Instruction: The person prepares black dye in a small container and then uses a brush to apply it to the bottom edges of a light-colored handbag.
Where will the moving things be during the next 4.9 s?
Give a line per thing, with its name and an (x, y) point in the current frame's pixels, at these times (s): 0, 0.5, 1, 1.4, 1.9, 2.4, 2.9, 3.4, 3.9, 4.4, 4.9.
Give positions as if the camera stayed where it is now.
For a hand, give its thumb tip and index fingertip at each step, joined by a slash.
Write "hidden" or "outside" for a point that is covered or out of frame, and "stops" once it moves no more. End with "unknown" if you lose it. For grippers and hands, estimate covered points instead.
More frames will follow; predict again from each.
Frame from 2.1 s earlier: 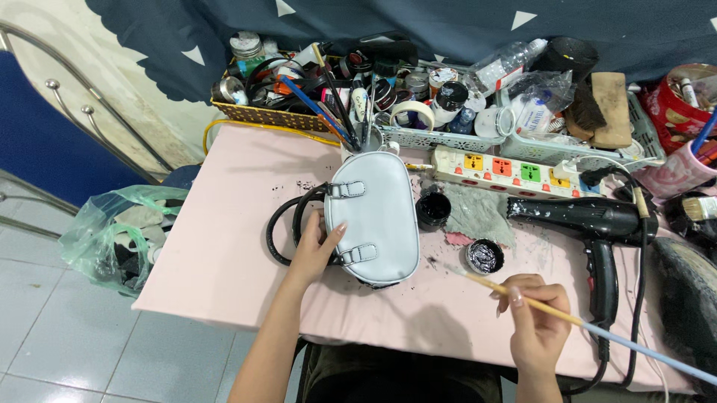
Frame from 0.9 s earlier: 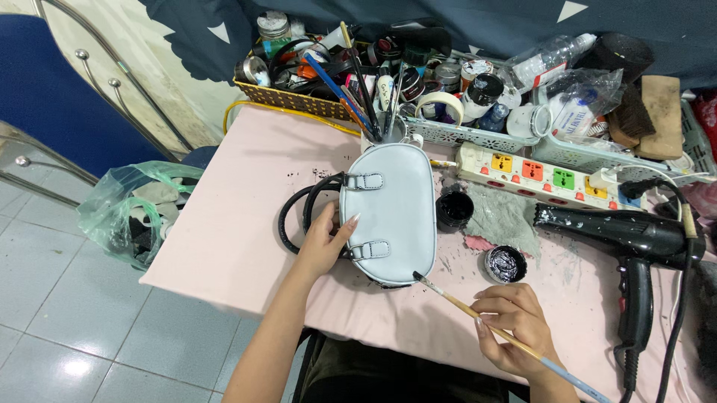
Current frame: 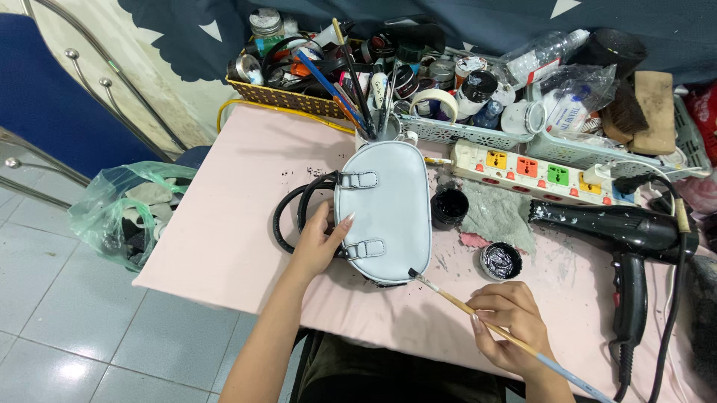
long wooden paintbrush with blue end: (515, 341) (519, 341) (547, 326) (549, 323) (536, 323) (548, 319) (535, 325) (547, 323) (534, 325) (541, 316) (548, 320)
right hand: (474, 312)/(488, 315) (475, 313)/(490, 313) (494, 302)/(505, 304) (494, 297)/(505, 302) (486, 298)/(498, 301) (494, 295)/(505, 298) (484, 300)/(496, 304) (490, 297)/(500, 302) (484, 300)/(494, 304) (487, 292)/(498, 298) (493, 296)/(504, 301)

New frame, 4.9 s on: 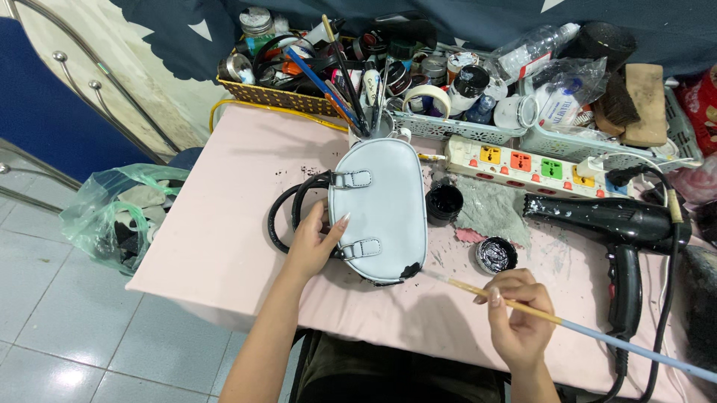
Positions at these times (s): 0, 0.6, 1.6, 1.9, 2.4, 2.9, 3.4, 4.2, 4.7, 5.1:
long wooden paintbrush with blue end: (544, 315) (538, 320) (503, 357) (505, 354) (524, 328) (535, 331) (507, 353) (516, 351) stops
right hand: (489, 291)/(500, 297) (484, 295)/(493, 300) (467, 317)/(483, 323) (459, 316)/(472, 320) (476, 301)/(487, 305) (487, 296)/(502, 298) (469, 312)/(484, 319) (475, 309)/(491, 315) stops

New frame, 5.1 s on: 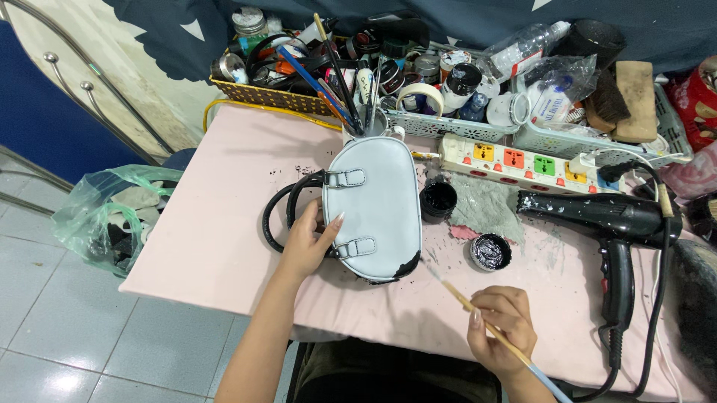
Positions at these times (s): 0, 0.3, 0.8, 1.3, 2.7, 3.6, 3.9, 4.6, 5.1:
long wooden paintbrush with blue end: (510, 345) (509, 342) (506, 340) (504, 347) (507, 328) (534, 309) (535, 306) (540, 298) (546, 309)
right hand: (470, 302)/(485, 309) (471, 302)/(486, 309) (471, 299)/(486, 307) (465, 311)/(478, 317) (462, 302)/(473, 306) (479, 287)/(489, 290) (479, 283)/(487, 288) (487, 278)/(496, 285) (495, 275)/(509, 279)

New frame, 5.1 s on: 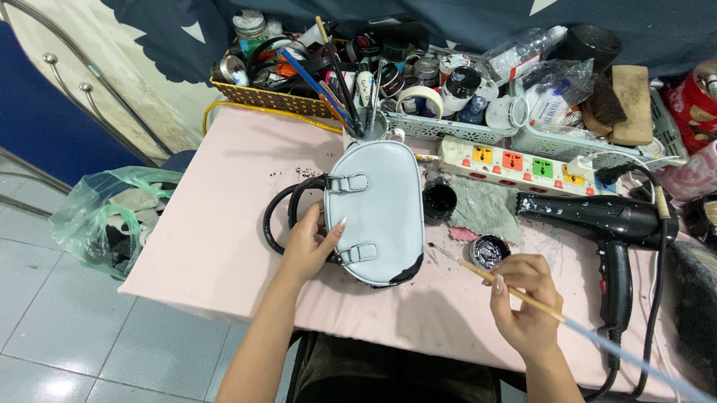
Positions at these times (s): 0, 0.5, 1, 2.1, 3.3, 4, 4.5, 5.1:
long wooden paintbrush with blue end: (544, 308) (514, 344) (517, 340) (507, 341) (502, 361) (526, 350) (514, 356) (518, 353)
right hand: (493, 275)/(508, 279) (472, 301)/(491, 307) (474, 301)/(492, 307) (472, 302)/(485, 310) (470, 320)/(484, 327) (481, 317)/(498, 319) stops

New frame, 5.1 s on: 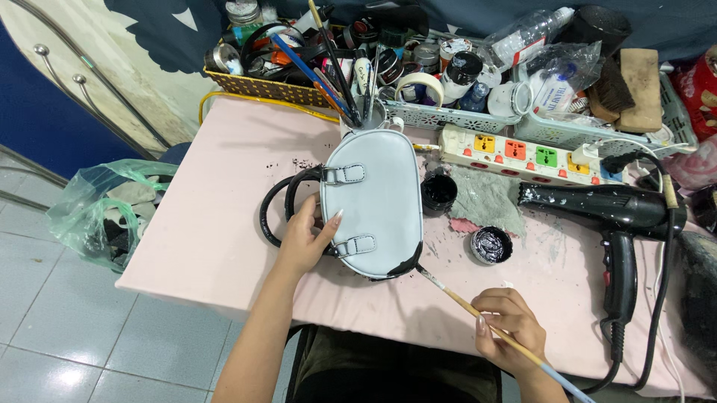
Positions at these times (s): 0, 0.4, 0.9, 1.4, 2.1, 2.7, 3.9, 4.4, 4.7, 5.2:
long wooden paintbrush with blue end: (519, 347) (520, 344) (520, 342) (522, 340) (521, 331) (514, 327) (513, 321) (512, 321) (508, 327) (525, 343)
right hand: (478, 313)/(496, 314) (479, 311)/(496, 312) (478, 307)/(498, 308) (478, 304)/(497, 305) (478, 295)/(496, 299) (473, 292)/(491, 296) (474, 286)/(490, 290) (474, 284)/(490, 289) (472, 288)/(486, 293) (478, 306)/(491, 313)

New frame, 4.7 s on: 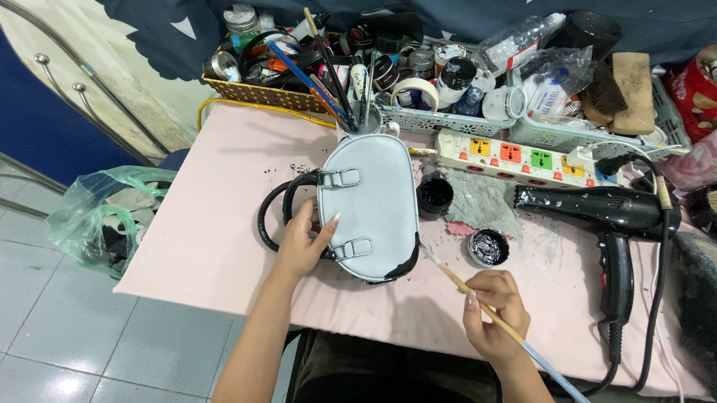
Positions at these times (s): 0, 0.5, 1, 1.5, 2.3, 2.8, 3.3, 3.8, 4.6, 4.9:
long wooden paintbrush with blue end: (506, 328) (524, 344) (504, 345) (502, 345) (517, 341) (510, 342) (517, 345) (518, 341) (512, 330) (506, 337)
right hand: (470, 289)/(484, 294) (476, 308)/(489, 314) (456, 309)/(470, 317) (458, 307)/(472, 314) (467, 306)/(482, 312) (469, 303)/(487, 308) (479, 305)/(497, 309) (480, 300)/(498, 305) (476, 290)/(492, 295) (471, 298)/(485, 301)

